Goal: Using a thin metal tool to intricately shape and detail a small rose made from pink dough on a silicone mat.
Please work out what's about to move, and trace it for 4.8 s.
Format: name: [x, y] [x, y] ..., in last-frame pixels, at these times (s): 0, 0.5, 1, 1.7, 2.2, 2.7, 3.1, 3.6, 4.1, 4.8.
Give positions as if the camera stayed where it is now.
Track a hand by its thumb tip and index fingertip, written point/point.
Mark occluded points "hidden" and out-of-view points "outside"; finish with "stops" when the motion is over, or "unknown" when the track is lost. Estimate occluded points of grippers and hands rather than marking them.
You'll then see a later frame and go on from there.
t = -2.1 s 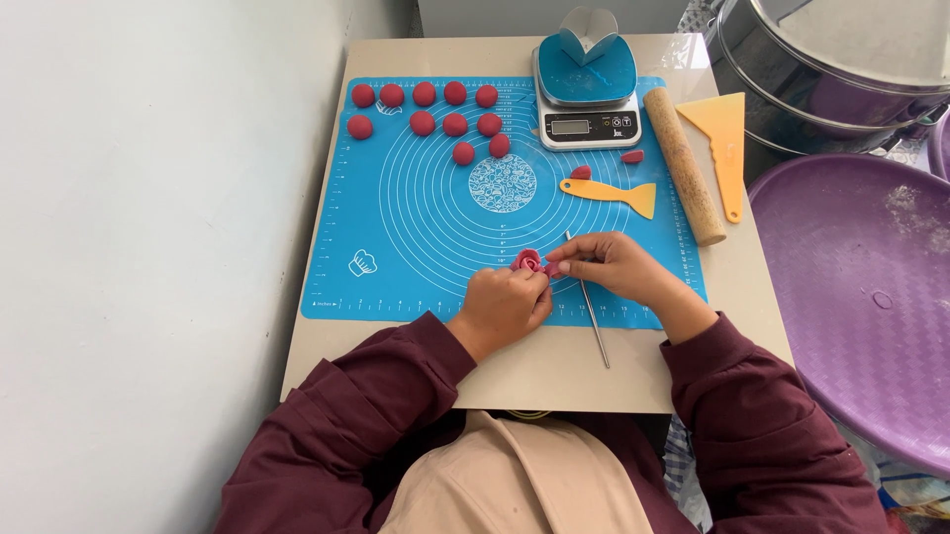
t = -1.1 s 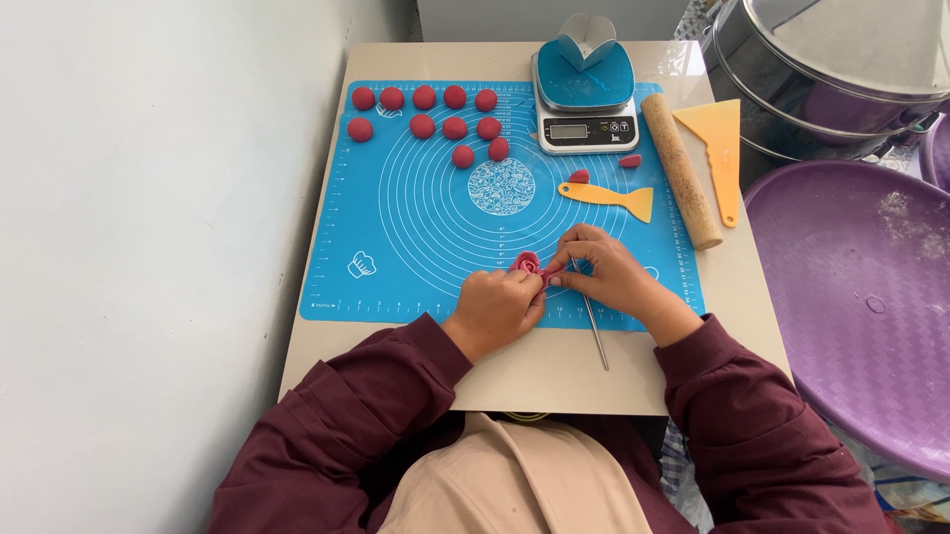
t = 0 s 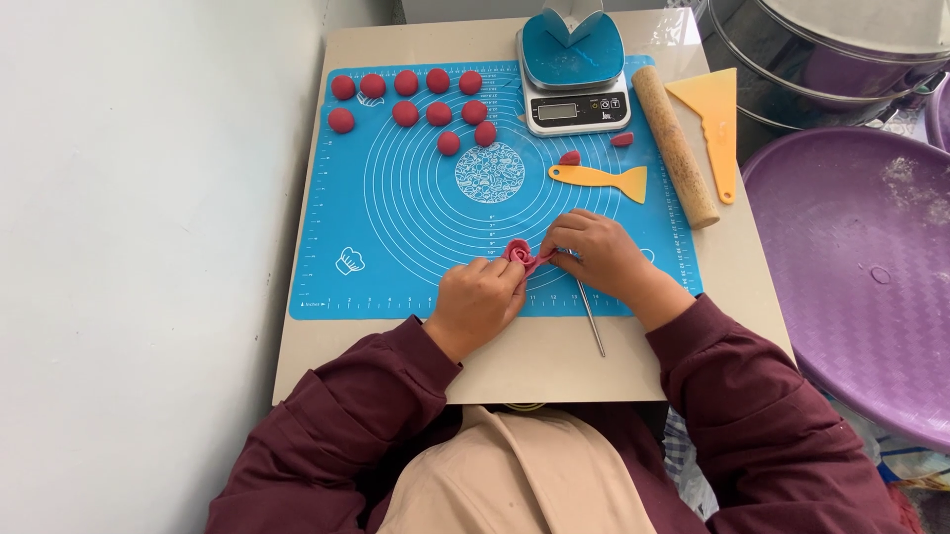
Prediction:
left hand: [528, 280]/[518, 273] [529, 281]/[510, 275] [524, 278]/[512, 269] [515, 279]/[517, 269] [509, 283]/[511, 278] [504, 278]/[506, 272] [498, 271]/[501, 266] [497, 267]/[500, 259] [495, 264]/[499, 258] [502, 273]/[497, 256]
right hand: [544, 253]/[548, 255] [543, 262]/[542, 256] [538, 258]/[542, 253] [540, 246]/[539, 247] [540, 252]/[528, 238] [550, 248]/[525, 228] [549, 250]/[528, 230] [544, 254]/[525, 233] [523, 278]/[517, 224] [525, 273]/[519, 219]

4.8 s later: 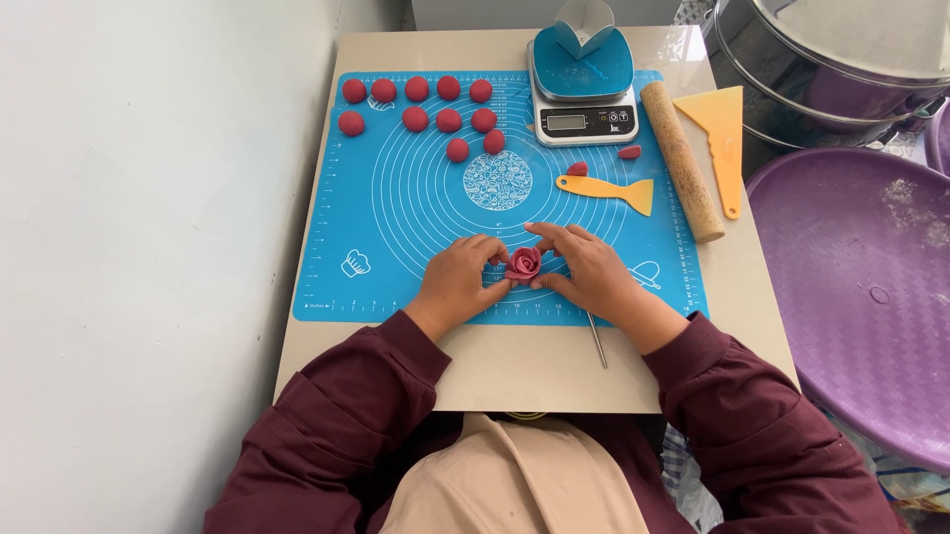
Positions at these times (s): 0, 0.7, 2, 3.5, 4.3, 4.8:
thin metal sculpting tool: [591, 317] [591, 317] [591, 317] [563, 278] stops
left hand: [510, 280]/[505, 263] [523, 286]/[532, 246] [526, 225]/[548, 205] [523, 224]/[550, 222] stops
right hand: [532, 281]/[528, 227] [577, 261]/[561, 256] [585, 289]/[580, 293] [548, 271]/[539, 268] [547, 267]/[541, 267] [548, 262]/[541, 263]

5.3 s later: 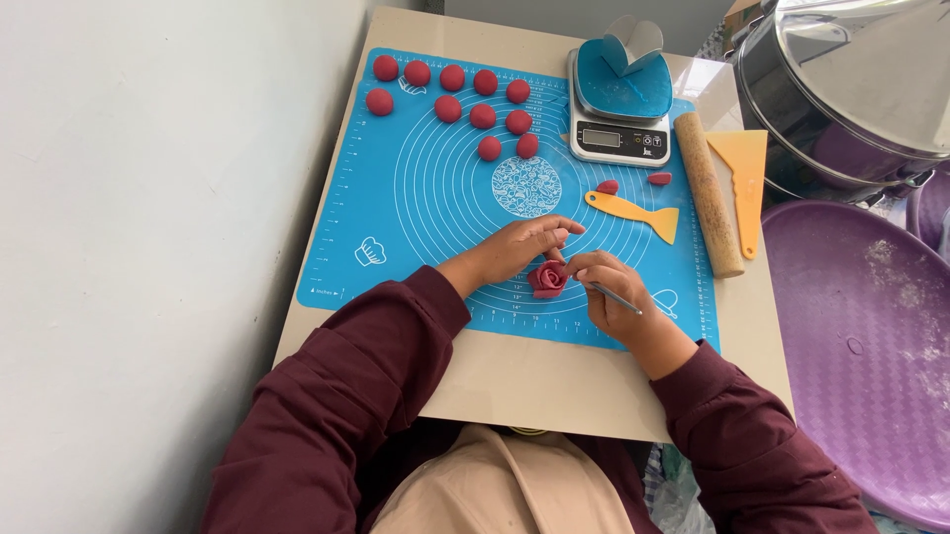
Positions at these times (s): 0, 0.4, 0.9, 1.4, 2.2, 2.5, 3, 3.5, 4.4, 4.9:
thin metal sculpting tool: [606, 292] [605, 289] [607, 295] [633, 298] [631, 298] [635, 308] [609, 333] [597, 343] stops
left hand: [561, 227]/[583, 233] [561, 227]/[583, 233] [562, 227]/[584, 233] [571, 273]/[576, 233] [548, 296]/[557, 248] [536, 290]/[554, 251] [531, 282]/[549, 246] stops
right hand: [586, 276]/[581, 276] [587, 276]/[581, 276] [589, 282]/[582, 282] [592, 294]/[609, 293] [584, 292]/[606, 290] [583, 296]/[605, 293] [566, 313]/[578, 315] [560, 317]/[562, 321] [552, 322]/[550, 323] [554, 322]/[558, 324]

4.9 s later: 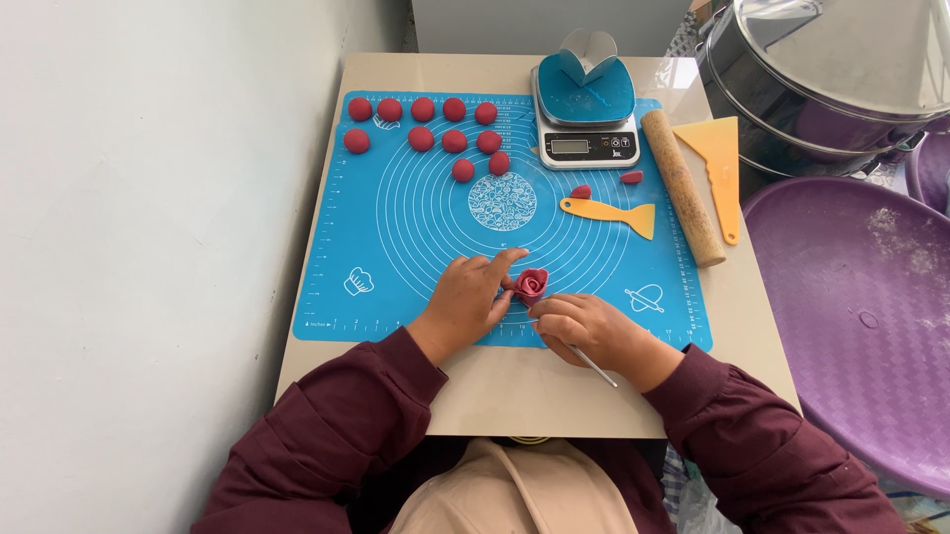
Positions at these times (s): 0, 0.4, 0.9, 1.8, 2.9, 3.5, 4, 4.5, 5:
thin metal sculpting tool: [574, 349] [577, 338] [591, 328] [631, 294] [626, 278] [632, 271] [635, 249] [633, 251] [628, 260]
left hand: [508, 293]/[524, 253] [511, 295]/[524, 253] [511, 297]/[520, 249] [532, 307]/[532, 244] [532, 294]/[539, 251] [536, 301]/[549, 253] [536, 293]/[555, 255] [535, 298]/[553, 254] [536, 304]/[550, 246]
right hand: [536, 331]/[536, 333] [541, 327]/[543, 329] [549, 316]/[551, 317] [580, 281]/[594, 273] [582, 276]/[594, 262] [587, 269]/[597, 254] [597, 252]/[610, 233] [595, 255]/[609, 234] [587, 264]/[598, 246]

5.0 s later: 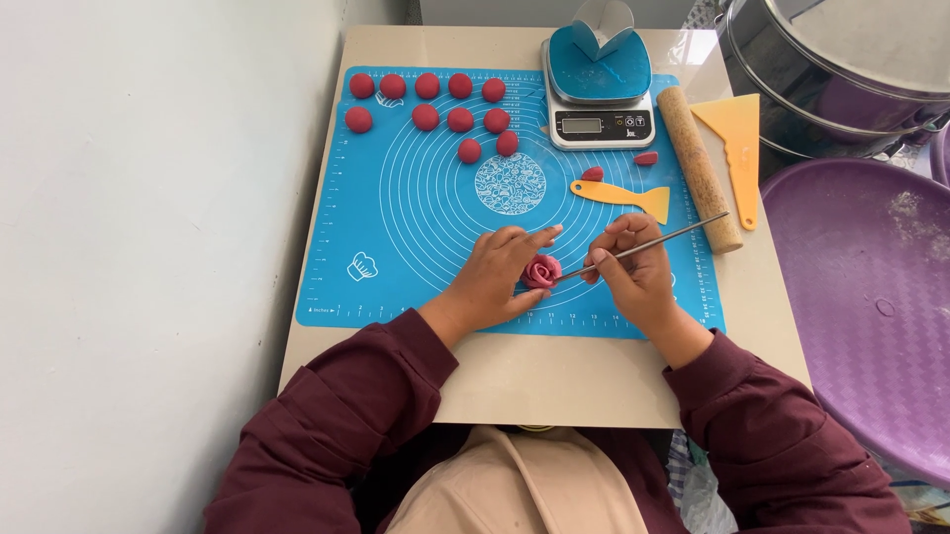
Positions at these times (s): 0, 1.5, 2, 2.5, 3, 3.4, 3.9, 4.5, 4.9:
thin metal sculpting tool: [641, 246] [644, 254] [645, 255] [648, 262] [635, 271] [638, 273] [623, 286] [646, 268] [635, 264]
left hand: [544, 291]/[560, 231] [554, 284]/[574, 234] [554, 283]/[579, 240] [552, 285]/[577, 238] [555, 296]/[559, 217] [552, 298]/[558, 216] [553, 301]/[559, 217] [554, 298]/[552, 214] [534, 256]/[542, 213]
right hand: [598, 250]/[610, 231] [597, 257]/[609, 243] [595, 255]/[604, 243] [600, 255]/[610, 244] [583, 258]/[592, 253] [587, 257]/[595, 252] [577, 272]/[583, 267] [595, 255]/[609, 246] [580, 254]/[594, 243]

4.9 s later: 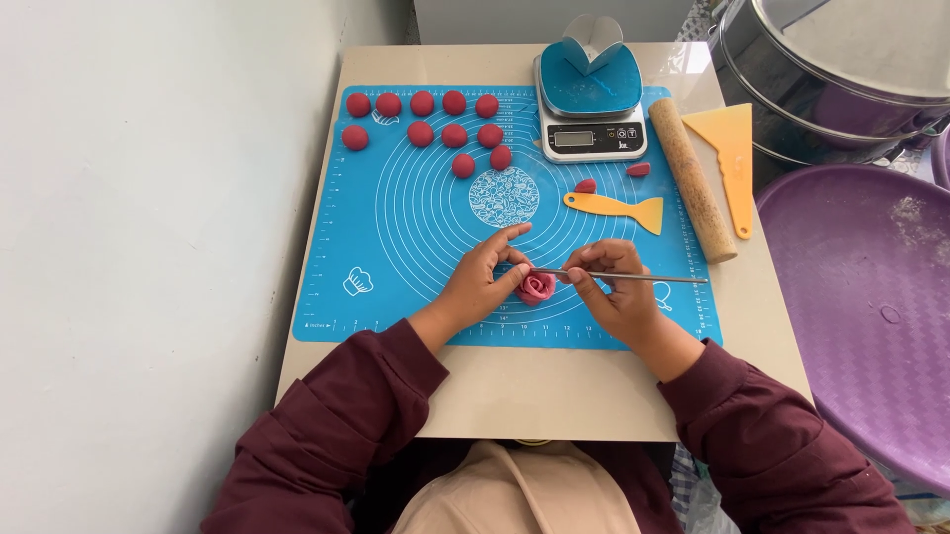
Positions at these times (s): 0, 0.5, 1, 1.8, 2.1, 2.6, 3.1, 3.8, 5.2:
thin metal sculpting tool: [619, 276] [637, 271] [620, 262] [595, 249] stops
small yellow plastic scraper: [615, 208] [615, 208] [615, 208] [611, 207] [613, 214] [619, 236] [607, 251] [585, 262] [575, 270]
left hand: [525, 268]/[533, 225] [521, 265]/[537, 231] [536, 310]/[539, 238] [534, 304]/[527, 238] [537, 306]/[527, 237] [538, 306]/[527, 238] [537, 304]/[527, 238] stops
right hand: [571, 266]/[584, 254] [584, 268]/[595, 256] [603, 244]/[613, 206] [616, 223]/[615, 204] [616, 221]/[618, 203] [613, 233]/[614, 229] [615, 246]/[631, 205] [591, 254]/[608, 228] [579, 278]/[583, 253]

